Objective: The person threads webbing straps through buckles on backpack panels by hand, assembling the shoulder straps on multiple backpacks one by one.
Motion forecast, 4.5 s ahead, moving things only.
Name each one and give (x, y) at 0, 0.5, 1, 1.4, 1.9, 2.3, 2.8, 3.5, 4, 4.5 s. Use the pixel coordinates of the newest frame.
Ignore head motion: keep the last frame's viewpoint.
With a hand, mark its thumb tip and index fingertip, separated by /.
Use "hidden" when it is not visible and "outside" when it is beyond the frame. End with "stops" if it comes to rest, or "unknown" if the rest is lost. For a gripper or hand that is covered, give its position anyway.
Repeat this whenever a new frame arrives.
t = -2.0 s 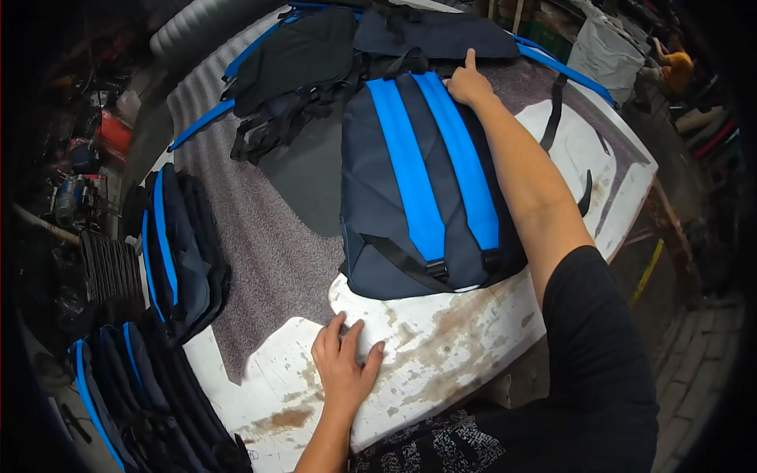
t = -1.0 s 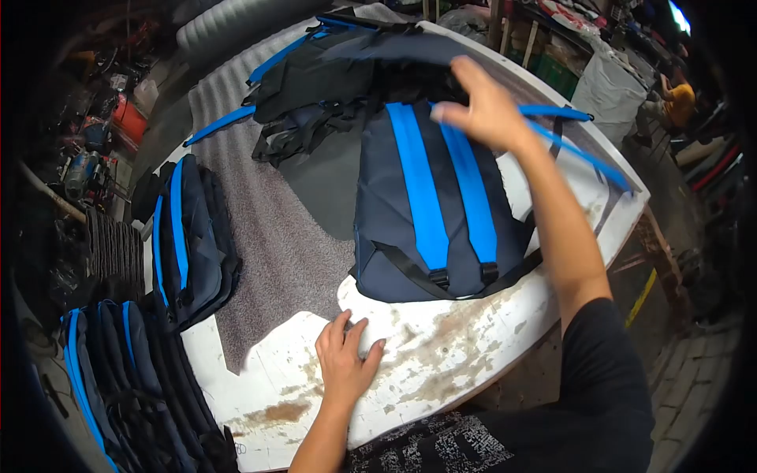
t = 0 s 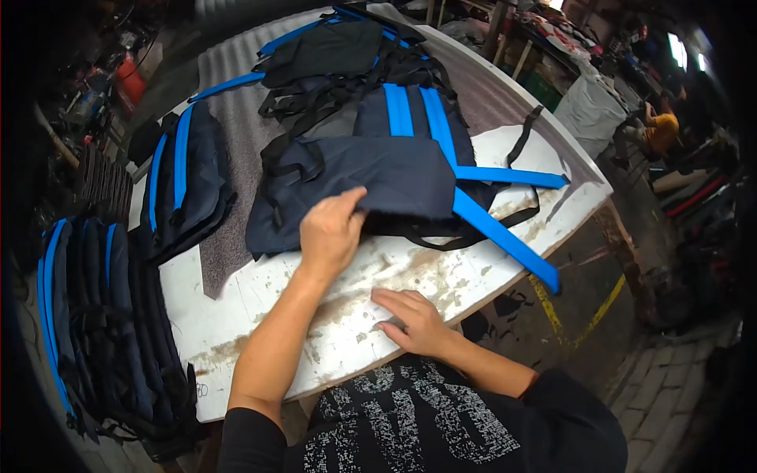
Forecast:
navy backpack panel with blue shoulder straps: (352, 183) (385, 189) (352, 211) (380, 212) (391, 206) (391, 209) (361, 190) (379, 222) (368, 229) (359, 223)
left hand: (359, 213)/(362, 193) (359, 241)/(382, 215) (395, 285)/(408, 264) (401, 290)/(409, 265) (411, 290)/(413, 275) (293, 199)/(280, 189) (252, 212)/(253, 209) (303, 215)/(288, 196) (316, 303)/(312, 304) (335, 273)/(326, 242)
right hand: (381, 327)/(378, 295) (548, 207)/(523, 172) (418, 231)/(418, 188) (486, 217)/(510, 192) (493, 237)/(500, 226) (457, 274)/(457, 271) (408, 312)/(416, 267) (447, 264)/(462, 240) (460, 202)/(456, 176) (376, 304)/(371, 285)

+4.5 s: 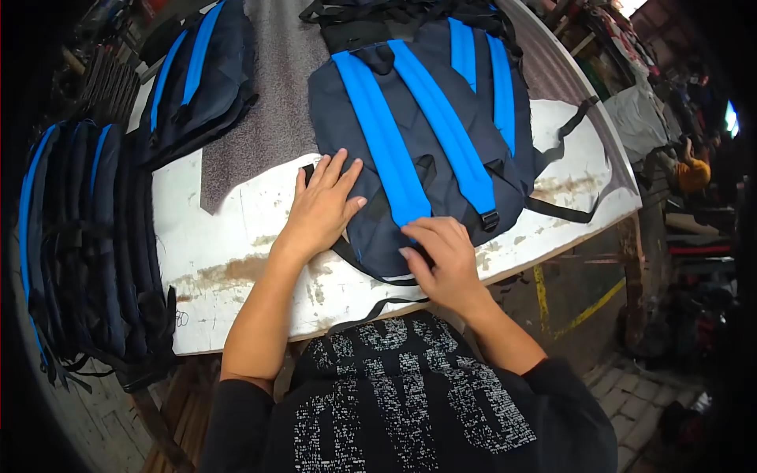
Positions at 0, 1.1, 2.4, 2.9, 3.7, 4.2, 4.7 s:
navy backpack panel with blue shoulder straps: (414, 151) (400, 141) (404, 146) (411, 145) (432, 149) (417, 142) (394, 150)
left hand: (362, 203)/(358, 165) (382, 207)/(384, 177) (400, 240)/(367, 171) (398, 241)/(368, 172) (471, 220)/(465, 195) (432, 210)/(427, 203) (414, 208)/(422, 202)
right hand: (408, 250)/(409, 228) (418, 233)/(436, 200) (658, 138)/(660, 113) (692, 199)/(696, 192) (701, 393)/(702, 389) (458, 246)/(448, 250) (444, 230)/(438, 231)

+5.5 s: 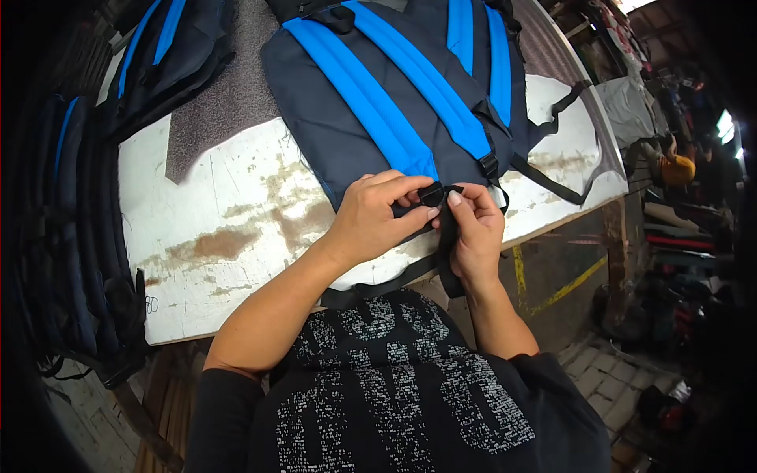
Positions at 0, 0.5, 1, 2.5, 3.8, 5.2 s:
left hand: (424, 213)/(428, 183) (427, 216)/(431, 186) (423, 209)/(430, 186) (415, 200)/(417, 191) (411, 204)/(409, 196) (411, 197)/(405, 182)
right hand: (453, 195)/(449, 190) (440, 210)/(445, 198) (440, 212)/(450, 179) (436, 201)/(433, 173) (420, 211)/(426, 182) (425, 209)/(423, 178)

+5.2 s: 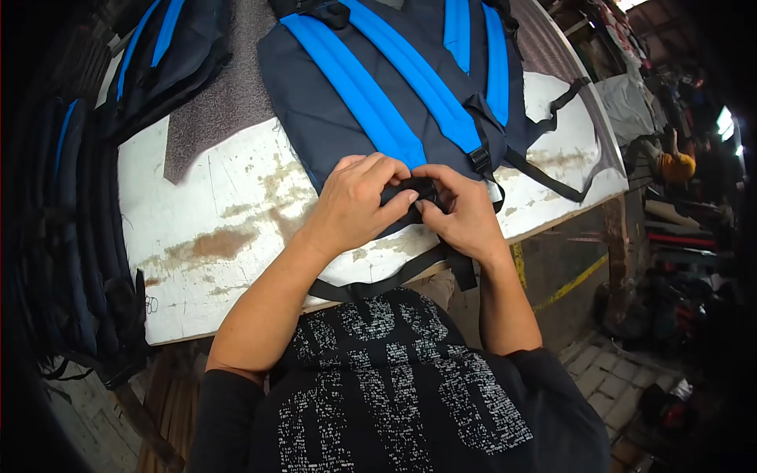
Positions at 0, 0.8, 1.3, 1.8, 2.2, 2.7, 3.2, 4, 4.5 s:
navy backpack panel with blue shoulder straps: (382, 104) (397, 128) (463, 123) (390, 106) (365, 91) (321, 88) (344, 92) stops
right hand: (422, 207)/(419, 176) (374, 70)/(377, 41) (377, 55)/(387, 11) (389, 43)/(383, 23) (340, 158)/(323, 133) (303, 163)/(284, 135) (324, 166)/(322, 149) (322, 166)/(319, 154) (324, 164)/(320, 156)

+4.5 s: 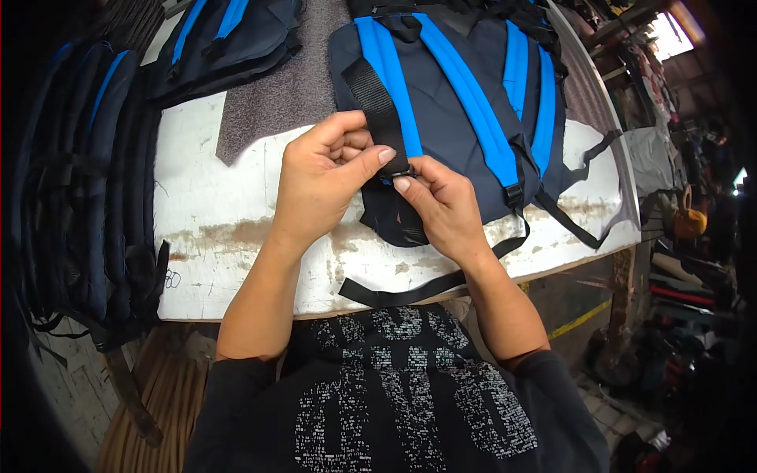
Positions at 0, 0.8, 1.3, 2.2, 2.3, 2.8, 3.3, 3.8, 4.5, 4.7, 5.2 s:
navy backpack panel with blue shoulder straps: (431, 121) (431, 123) (432, 124) (437, 122) (438, 122) (436, 123) (436, 124) (436, 124) (441, 123) (440, 123) (454, 122)
left hand: (386, 155)/(377, 122) (392, 156)/(384, 131) (390, 158)/(389, 145) (397, 153)/(376, 152) (399, 152)/(378, 152) (387, 142)/(383, 153) (381, 156)/(379, 162) (389, 175)/(377, 165) (394, 152)/(395, 150) (409, 174)/(405, 172) (495, 358)/(491, 352)
right hand: (397, 181)/(393, 172) (399, 182)/(390, 182) (397, 181)/(398, 184) (407, 161)/(404, 175) (408, 162)/(405, 176) (405, 168)/(404, 180) (407, 169)/(405, 177) (406, 171)/(410, 180) (404, 153)/(412, 172) (409, 146)/(408, 161) (431, 91)/(422, 102)

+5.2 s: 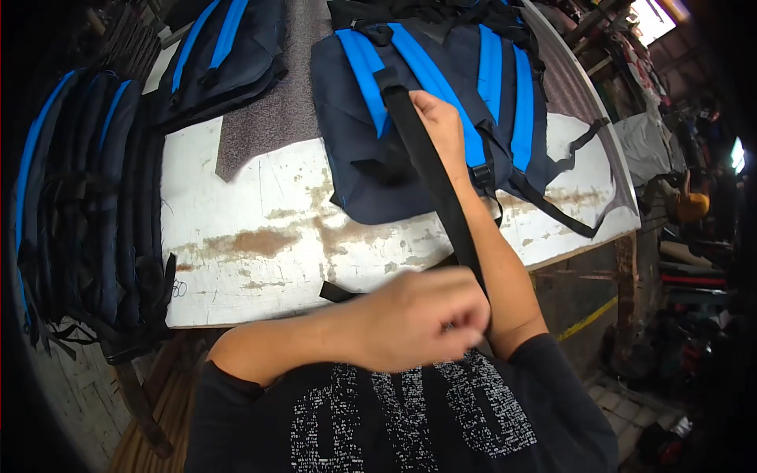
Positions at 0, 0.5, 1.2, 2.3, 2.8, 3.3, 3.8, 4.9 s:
navy backpack panel with blue shoulder straps: (408, 121) (410, 115) (405, 139) (411, 139) (395, 132) (369, 113) (358, 107) (364, 112)
left hand: (470, 337)/(465, 330) (469, 342)/(477, 323) (434, 184)/(411, 146) (383, 165)/(364, 122) (364, 187)/(363, 153) (408, 174)/(394, 151) (387, 159)/(403, 139) (397, 151)/(398, 140)
right hand: (395, 98)/(390, 110) (459, 95)/(423, 79) (415, 109)/(414, 82) (411, 251)/(404, 224) (455, 240)/(457, 237) (443, 137)/(446, 135) (454, 123)/(451, 111) unknown

